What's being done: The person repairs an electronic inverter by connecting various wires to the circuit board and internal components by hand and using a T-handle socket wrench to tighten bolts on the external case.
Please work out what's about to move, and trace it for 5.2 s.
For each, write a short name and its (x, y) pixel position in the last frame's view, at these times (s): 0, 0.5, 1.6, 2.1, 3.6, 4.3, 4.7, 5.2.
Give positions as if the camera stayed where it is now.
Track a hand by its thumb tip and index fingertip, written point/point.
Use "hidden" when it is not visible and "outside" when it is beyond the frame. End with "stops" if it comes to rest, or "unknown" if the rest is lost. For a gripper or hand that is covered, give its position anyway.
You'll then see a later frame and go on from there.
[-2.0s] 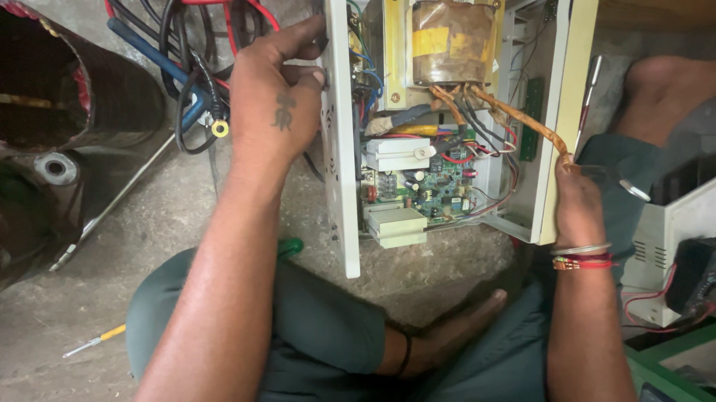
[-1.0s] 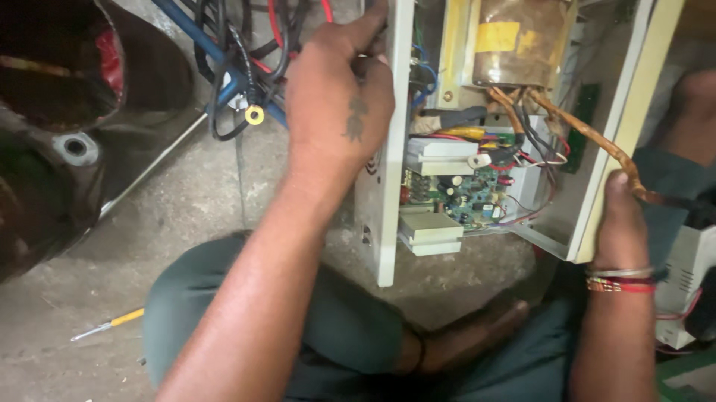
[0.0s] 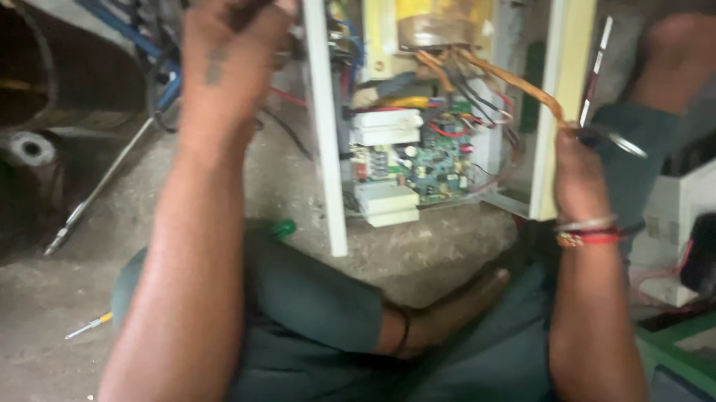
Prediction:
open inverter with cream metal case: (439, 87) (427, 86) (438, 95) (476, 104) (501, 108) (447, 91) (440, 79) (440, 67)
left hand: (288, 4)/(293, 3) outside (441, 269)/(457, 237) (481, 229)/(470, 173) (463, 249)/(465, 203) (420, 243)/(426, 201) (420, 241)/(414, 195) (452, 278)/(454, 230)
right hand: (569, 132)/(552, 134) (575, 111)/(564, 90) (559, 132)/(563, 115) (565, 139)/(537, 135) (573, 145)/(554, 128) (561, 142)/(544, 126) (557, 135)/(541, 122) (554, 134)/(540, 120)

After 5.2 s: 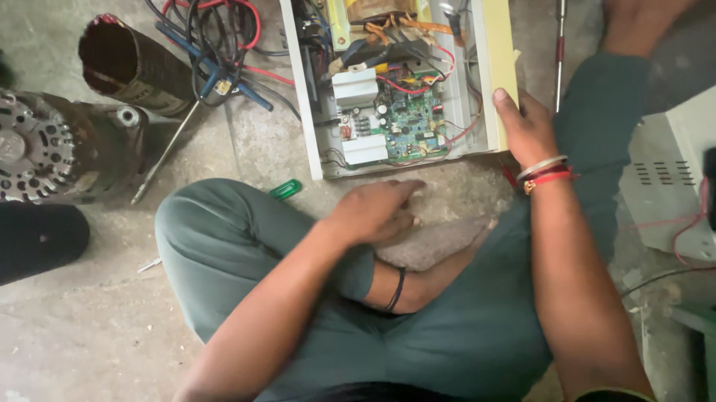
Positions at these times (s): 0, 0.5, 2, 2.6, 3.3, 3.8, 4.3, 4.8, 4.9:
open inverter with cream metal case: (397, 61) (402, 69) (385, 65) (371, 74) (367, 67) (337, 73) stops
T-handle socket wrench with red grips: (560, 49) (560, 49) (695, 39) (662, 83) (599, 119) (423, 114) (380, 100) (382, 84) (365, 80)
left hand: (413, 216)/(415, 179) (252, 37)/(257, 39) (257, 39)/(262, 34) (261, 44)/(266, 38) (264, 45)/(269, 39) (296, 77)/(296, 70) (298, 107)/(306, 91) (314, 131)/(321, 104) (318, 133)/(322, 107)
right hand: (498, 94)/(496, 91) (498, 92)/(501, 92) (627, 68)/(634, 60) (623, 85)/(633, 71) (678, 93)/(649, 94) (374, 124)/(379, 122) (322, 113)/(321, 109) (319, 100)/(325, 75) (308, 95)/(314, 62)

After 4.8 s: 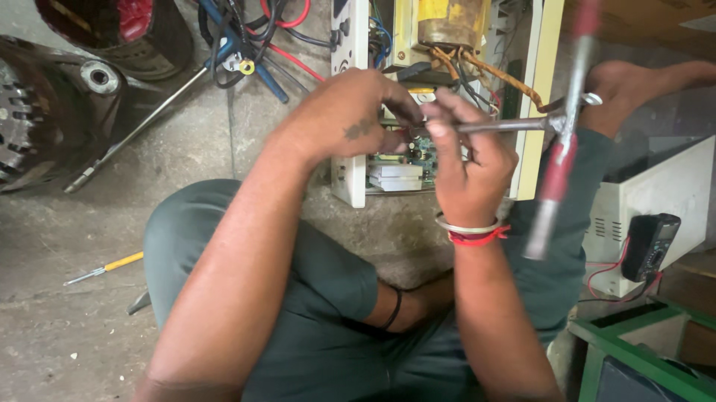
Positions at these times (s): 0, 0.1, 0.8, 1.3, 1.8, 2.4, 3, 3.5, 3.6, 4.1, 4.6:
T-handle socket wrench with red grips: (509, 125) (506, 119) (498, 118) (483, 135) (482, 121) (498, 114) (498, 134) (478, 143) (481, 140) (472, 142) (513, 105)
left hand: (395, 144)/(411, 116) (407, 150)/(415, 121) (429, 147)/(430, 124) (430, 158)/(433, 135) (430, 147)/(433, 125) (425, 144)/(427, 121) (431, 153)/(434, 140) (432, 157)/(436, 139) (433, 157)/(437, 137) (431, 157)/(433, 137) (438, 141)/(441, 123)
right hand: (438, 120)/(448, 92) (457, 121)/(463, 81) (472, 111)/(478, 101) (512, 134)/(529, 111) (492, 138)/(555, 124) (498, 107)/(518, 97) (490, 139)/(507, 119) (492, 135)/(508, 91) (481, 137)/(503, 92) (488, 134)/(528, 113) (581, 85)/(651, 74)

